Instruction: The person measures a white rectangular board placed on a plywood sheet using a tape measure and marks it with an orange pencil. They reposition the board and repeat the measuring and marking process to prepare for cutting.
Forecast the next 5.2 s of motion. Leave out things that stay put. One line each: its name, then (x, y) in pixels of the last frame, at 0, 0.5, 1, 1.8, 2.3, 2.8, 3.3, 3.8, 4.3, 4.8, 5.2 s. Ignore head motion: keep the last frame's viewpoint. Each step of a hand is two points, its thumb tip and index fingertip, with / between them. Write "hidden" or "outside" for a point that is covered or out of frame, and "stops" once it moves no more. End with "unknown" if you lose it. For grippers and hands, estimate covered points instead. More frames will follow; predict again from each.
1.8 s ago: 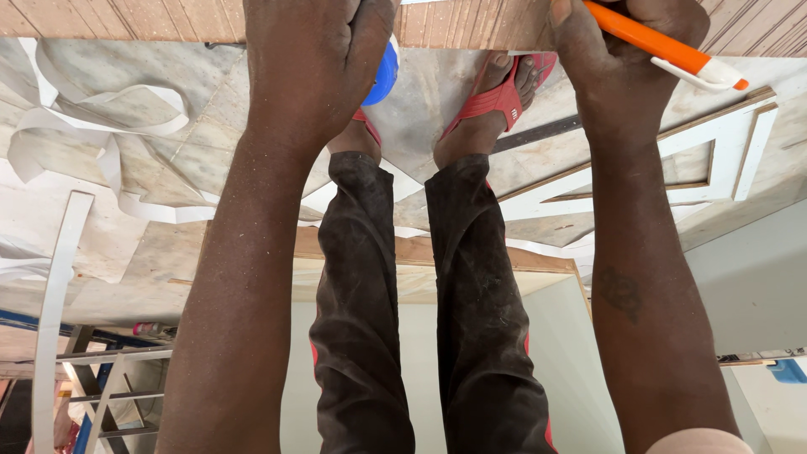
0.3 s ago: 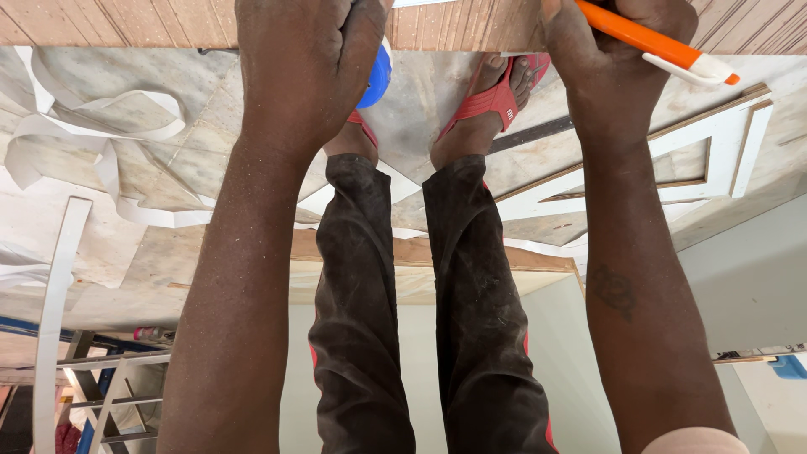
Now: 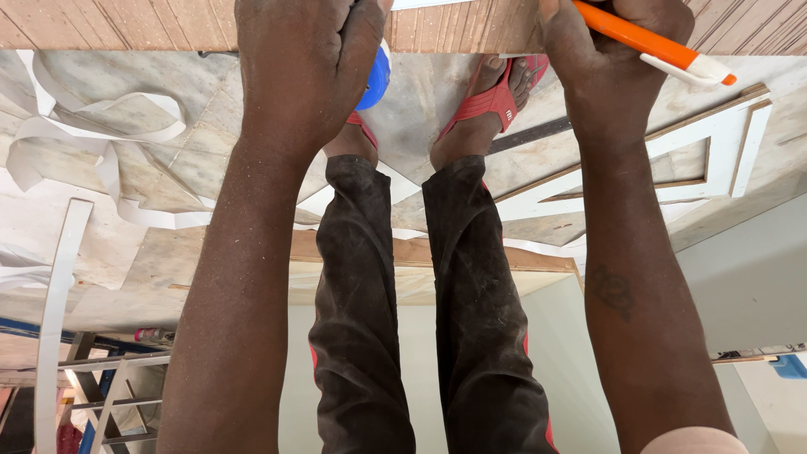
blue tape measure: (373, 78) (374, 78) (376, 79) (414, 145) outside outside outside stops
orange pencil: (651, 43) (646, 41) (638, 42) (528, 185) outside outside outside outside outside outside outside
left hand: (360, 12)/(363, 6) (365, 5)/(369, 4) (365, 8)/(367, 4) (439, 42)/(425, 20) outside unknown
right hand: outside/(567, 26) outside/(559, 19) outside/(559, 21) (486, 158)/(515, 90) outside outside outside outside outside outside outside

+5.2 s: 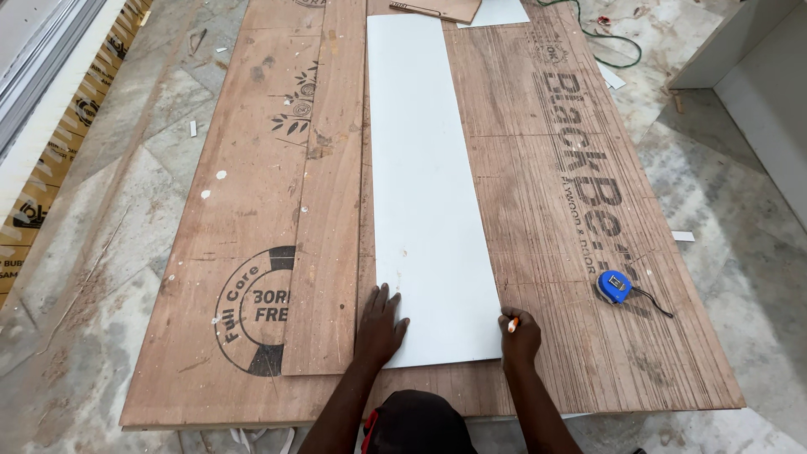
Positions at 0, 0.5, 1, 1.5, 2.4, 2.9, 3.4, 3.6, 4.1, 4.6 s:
orange pencil: (513, 324) (503, 340) (500, 343) (499, 344) (463, 363) (485, 414) (533, 387) (545, 447) (533, 388) (521, 370)
long white board: (426, 183) (421, 191) (420, 193) (419, 187) (393, 207) stops
long plywood plank: (334, 158) (334, 158) (327, 171) (329, 181) (394, 189) (404, 202) (439, 186) (434, 201) (439, 184) (439, 187)
left hand: (406, 322)/(395, 296) (405, 340)/(391, 311) (365, 342)/(318, 307) (363, 341)/(314, 299) (395, 311)/(363, 299) (409, 322)/(376, 297) (452, 300)/(415, 272) (457, 336)/(418, 305) (452, 300)/(416, 271) (449, 291)/(414, 263)
right hand: (503, 320)/(505, 313) (505, 335)/(502, 326) (500, 334)/(504, 327) (498, 333)/(503, 325) (447, 345)/(448, 347) (469, 391)/(471, 392) (517, 365)/(516, 362) (524, 404)/(522, 404) (518, 366)/(515, 363) (508, 355)/(507, 353)

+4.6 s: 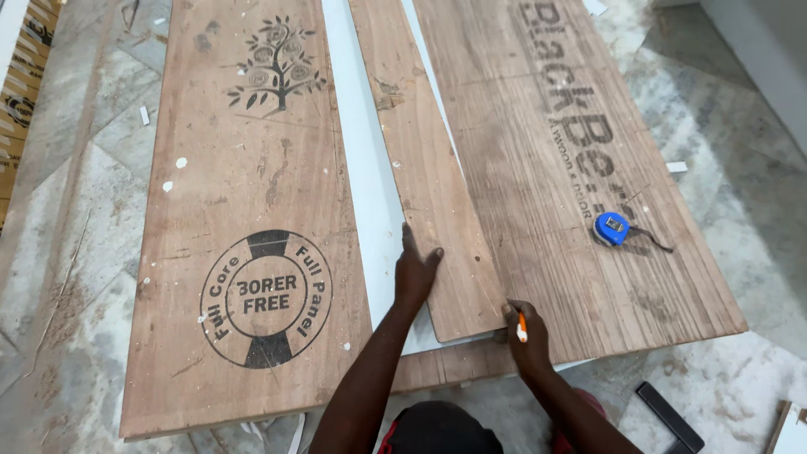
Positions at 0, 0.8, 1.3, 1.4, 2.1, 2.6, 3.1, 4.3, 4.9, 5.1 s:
orange pencil: (522, 325) (474, 393) (457, 386) (456, 383) (459, 392) (462, 393) (461, 400) (476, 408) (481, 410) (482, 411)
long plywood plank: (417, 145) (393, 150) (395, 170) (394, 179) (396, 185) (403, 252) (405, 256) (406, 180) stops
left hand: (441, 255)/(401, 231) (407, 296)/(370, 270) (395, 288)/(361, 271) (394, 287)/(364, 274) (393, 299)/(372, 287) (391, 298)/(375, 297) (391, 306)/(375, 305) (389, 298)/(391, 319) stops
right hand: (509, 313)/(507, 311) (463, 361)/(464, 361) (445, 362)/(456, 356) (436, 371)/(456, 348) (442, 380)/(464, 363) (443, 381)/(464, 362) (448, 383)/(463, 358) (463, 378)/(472, 372) stops

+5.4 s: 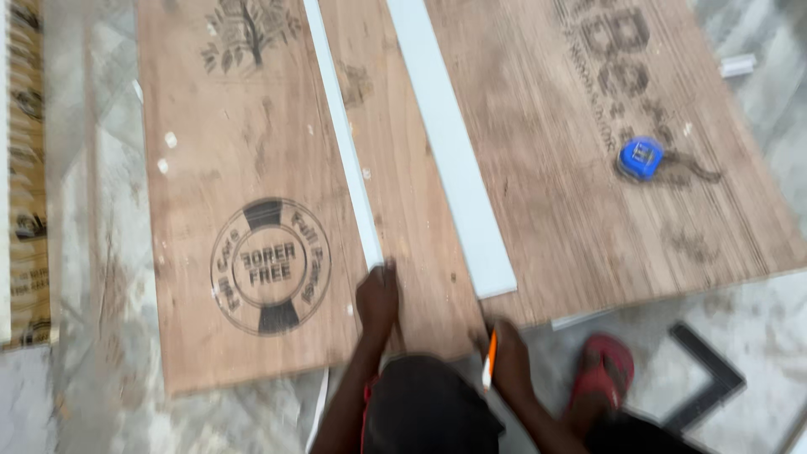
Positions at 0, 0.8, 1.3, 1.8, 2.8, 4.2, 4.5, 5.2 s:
orange pencil: (489, 358) (481, 362) (488, 356) (493, 352) (494, 342) (497, 342) (498, 335) (495, 320)
long plywood plank: (393, 139) (413, 197) (412, 198) (413, 196) (415, 195) (409, 150) (390, 104) (385, 76)
left hand: (390, 257)/(390, 278) (395, 259)/(383, 280) (400, 263)/(381, 282) (400, 264)/(382, 282) (408, 218)/(383, 198) (400, 216)/(379, 194) (430, 222)/(423, 192) (428, 222)/(421, 193)
right hand: (471, 330)/(485, 329) (483, 334)/(491, 323) (482, 329)/(492, 322) (481, 324)/(491, 317) (480, 320)/(494, 316) (484, 319)/(492, 316) (484, 319)/(496, 318) (482, 283)/(482, 269)

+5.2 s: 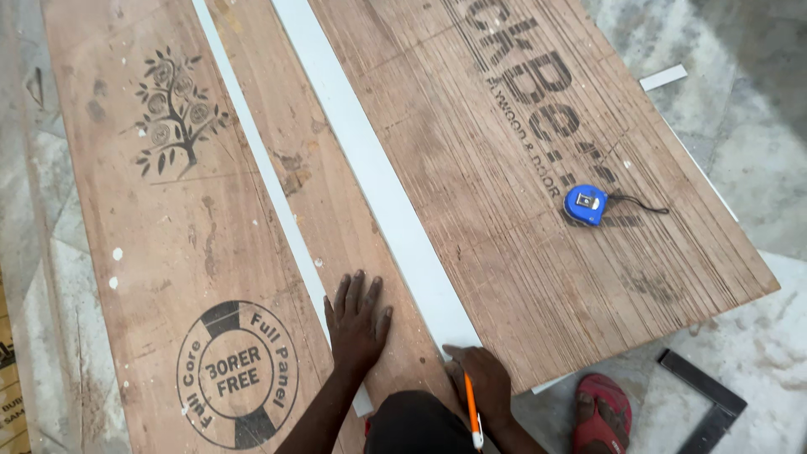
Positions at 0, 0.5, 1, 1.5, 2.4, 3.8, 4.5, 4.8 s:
orange pencil: (473, 407) (503, 312) (360, 152) (285, 111) (286, 91) (311, 22) outside outside
long plywood plank: (318, 177) outside stops
left hand: (388, 311)/(377, 282) (388, 291)/(369, 267) (396, 293)/(374, 266) (410, 303)/(391, 285) outside outside (221, 1)/outside (223, 7)/outside
right hand: (454, 367)/(451, 351) (472, 284)/(465, 279) (356, 138)/(362, 127) (290, 101)/(292, 86) (297, 85)/(298, 74) (330, 21)/(329, 3) outside outside

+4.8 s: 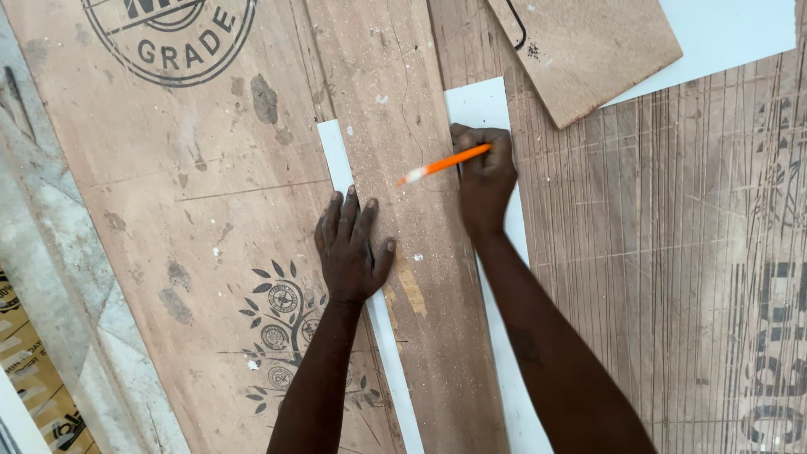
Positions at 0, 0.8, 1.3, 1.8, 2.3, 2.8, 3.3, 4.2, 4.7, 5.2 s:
orange pencil: (448, 163) (461, 154) (380, 239) (381, 228) (431, 213) (444, 223) stops
small plywood offcut: (583, 48) (583, 48) (583, 48) (583, 48) (583, 48) (583, 48) (604, 19) (254, 291) (271, 317) (271, 317)
left hand: (389, 238)/(371, 201) (390, 238)/(373, 201) (391, 238)/(373, 200) (404, 241)/(383, 217) (439, 234)/(406, 207) (438, 233)/(429, 223) (435, 233)/(428, 224) (437, 238)/(419, 222) (434, 237)/(427, 223) (434, 237)/(427, 223)
right hand: (468, 137)/(471, 140) (470, 134)/(465, 141) (408, 175)/(406, 165) (401, 181)/(397, 171) (455, 175)/(435, 158) (497, 156)/(527, 98) (581, 123)/(662, 5) (320, 298)/(270, 257) unknown

